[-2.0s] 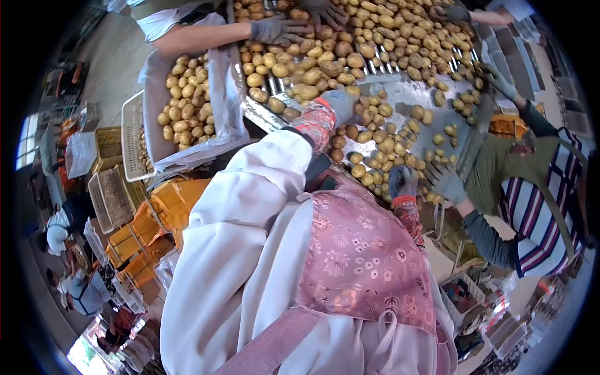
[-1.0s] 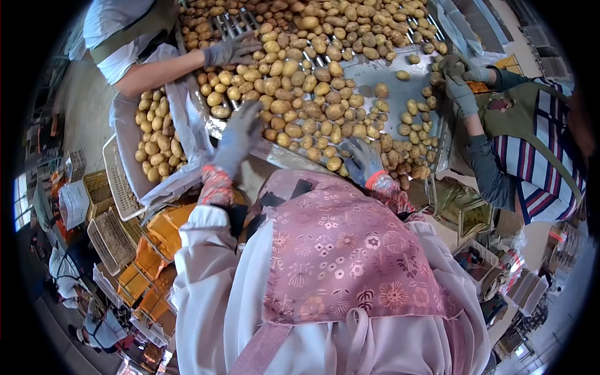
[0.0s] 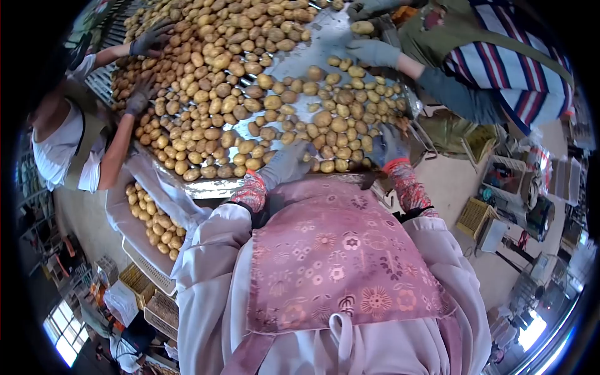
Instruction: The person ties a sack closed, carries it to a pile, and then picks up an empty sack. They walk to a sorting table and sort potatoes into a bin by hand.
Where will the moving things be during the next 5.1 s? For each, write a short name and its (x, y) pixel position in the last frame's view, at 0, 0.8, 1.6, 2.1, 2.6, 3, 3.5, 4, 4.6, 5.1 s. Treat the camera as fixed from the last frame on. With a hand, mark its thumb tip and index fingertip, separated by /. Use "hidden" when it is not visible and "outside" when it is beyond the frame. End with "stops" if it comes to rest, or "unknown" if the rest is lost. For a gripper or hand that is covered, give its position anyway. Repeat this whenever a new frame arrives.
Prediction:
large round brownish potato: hidden hidden hidden hidden hidden hidden (358, 129) (356, 121) (338, 134) (316, 145)
small round yellow potato: hidden hidden hidden hidden hidden (338, 131) (358, 152) (354, 142) (346, 158) (335, 155)
left hand: (313, 162)/(316, 148) (278, 109)/(263, 94) (245, 85)/(240, 51) (273, 122)/(274, 112) (235, 152)/(238, 142) (245, 156)/(240, 149) (306, 107)/(304, 93) (308, 116)/(303, 109) (260, 121)/(284, 113) (278, 156)/(286, 134)
right hand: (376, 137)/(379, 122) (352, 158)/(353, 139) (355, 152)/(360, 147) (338, 152)/(334, 142) (336, 140)/(322, 114) (334, 143)/(339, 119) (360, 134)/(350, 128) (372, 113)/(342, 114) (351, 115)/(322, 130) (320, 153)/(312, 127)

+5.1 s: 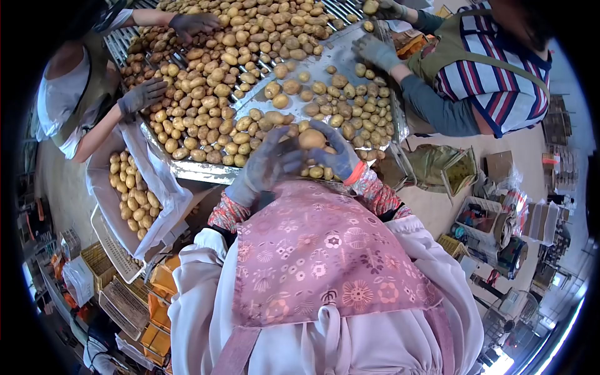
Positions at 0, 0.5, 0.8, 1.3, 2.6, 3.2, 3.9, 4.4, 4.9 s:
large round brownish potato: (312, 140) (293, 151) (288, 153) (290, 144) hidden hidden hidden hidden hidden
small round yellow potato: (328, 152) (316, 154) (312, 157) (312, 153) hidden hidden hidden hidden hidden
left hand: (276, 141)/(287, 126) (301, 158)/(293, 136) (296, 156)/(289, 150) (267, 127)/(282, 119) (135, 201)/(125, 200) (266, 160)/(268, 123) (269, 121)/(266, 100) (240, 111)/(212, 93) (295, 164)/(307, 140)
right hand: (315, 146)/(312, 125) (300, 161)/(296, 129) (290, 168)/(290, 137) (294, 147)/(295, 131) (314, 120)/(310, 115) (369, 179)/(370, 167) (345, 160)/(350, 137) (316, 115)/(327, 97) (341, 171)/(345, 149)

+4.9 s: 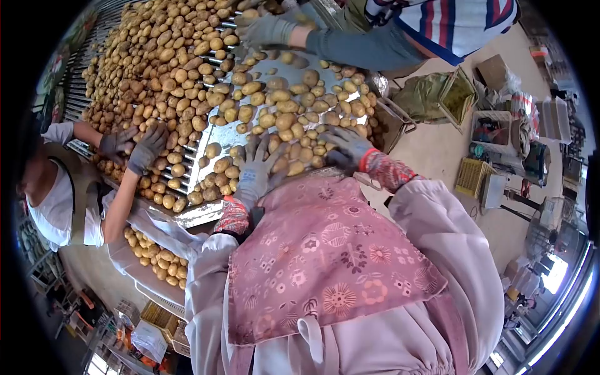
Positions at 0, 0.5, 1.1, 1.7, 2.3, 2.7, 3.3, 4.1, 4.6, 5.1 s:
oval yellow-brown potato: hidden hidden hidden (272, 131) (251, 162) (249, 171) (219, 199) (217, 237) hidden hidden
left hand: (282, 169)/(282, 141) (239, 172)/(223, 154) (219, 174)/(205, 166) (254, 128)/(267, 115) (266, 166)/(248, 141) (248, 170)/(246, 156) (230, 209)/(216, 187) (208, 237)/(208, 227) (227, 307)/(228, 303) (244, 183)/(224, 160)
right hand: (331, 154)/(326, 130) (335, 146)/(327, 136) (272, 122)/(277, 109) (294, 112)/(278, 109) (320, 132)/(316, 124) (305, 136)/(298, 126) (279, 127)/(273, 122) (282, 163)/(271, 159) (299, 113)/(294, 108) (356, 141)/(346, 131)

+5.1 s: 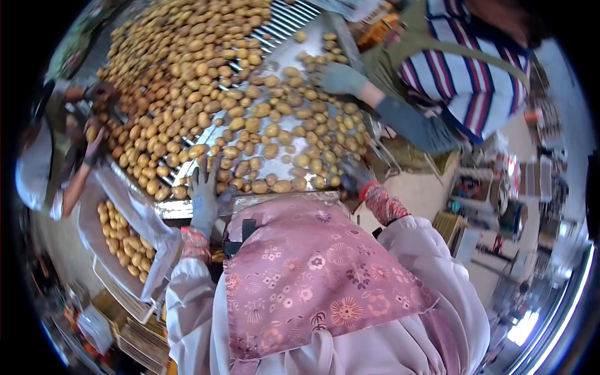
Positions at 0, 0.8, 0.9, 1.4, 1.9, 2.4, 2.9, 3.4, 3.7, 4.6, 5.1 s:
left hand: (233, 187)/(220, 159) (265, 136)/(264, 119) (267, 117)/(265, 98) (303, 176)/(309, 153) (244, 184)/(234, 143) (311, 166)/(307, 145) (233, 179)/(216, 156) (263, 188)/(253, 145) (295, 183)/(287, 139) (275, 193)/(254, 180) (284, 158)/(276, 133)
right hand: (343, 173)/(337, 162) (292, 173)/(294, 146) (301, 179)/(297, 156) (358, 144)/(363, 136) (301, 178)/(305, 152) (355, 143)/(365, 128) (296, 139)/(312, 113) (354, 177)/(369, 163) (378, 233)/(396, 223) (385, 220)/(388, 213) (387, 205)/(386, 196)

